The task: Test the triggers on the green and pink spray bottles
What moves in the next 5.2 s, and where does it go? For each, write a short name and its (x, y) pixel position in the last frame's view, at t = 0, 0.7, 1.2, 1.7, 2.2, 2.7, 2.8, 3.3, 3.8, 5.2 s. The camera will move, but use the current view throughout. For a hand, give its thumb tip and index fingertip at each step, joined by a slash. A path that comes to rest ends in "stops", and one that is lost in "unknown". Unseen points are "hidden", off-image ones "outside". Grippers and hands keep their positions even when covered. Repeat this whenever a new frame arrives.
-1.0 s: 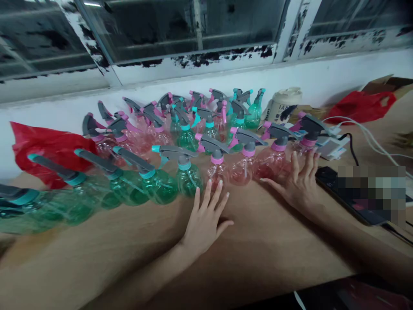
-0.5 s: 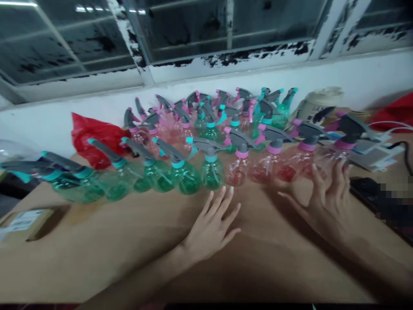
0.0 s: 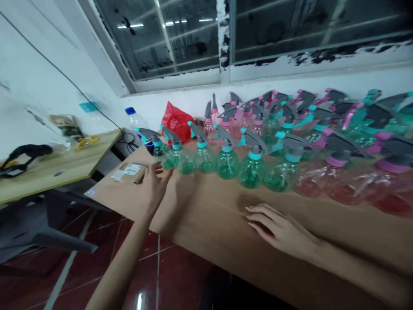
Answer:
green spray bottle with grey and teal trigger: (181, 156) (175, 157) (185, 192) (254, 219) (374, 232) outside outside outside (404, 199) (405, 201)
left hand: (169, 169)/(161, 163) (183, 163)/(169, 159) (191, 205)/(178, 191) (260, 240)/(240, 210) (389, 277)/(325, 221) (355, 271)/(337, 213) (346, 266)/(331, 214) (331, 246)/(323, 207) (320, 232)/(318, 205) (320, 225)/(316, 207)
right hand: (260, 226)/(251, 224) (194, 182)/(192, 166) (213, 198)/(204, 187) (266, 191)/(250, 187) (386, 238)/(371, 182) unknown

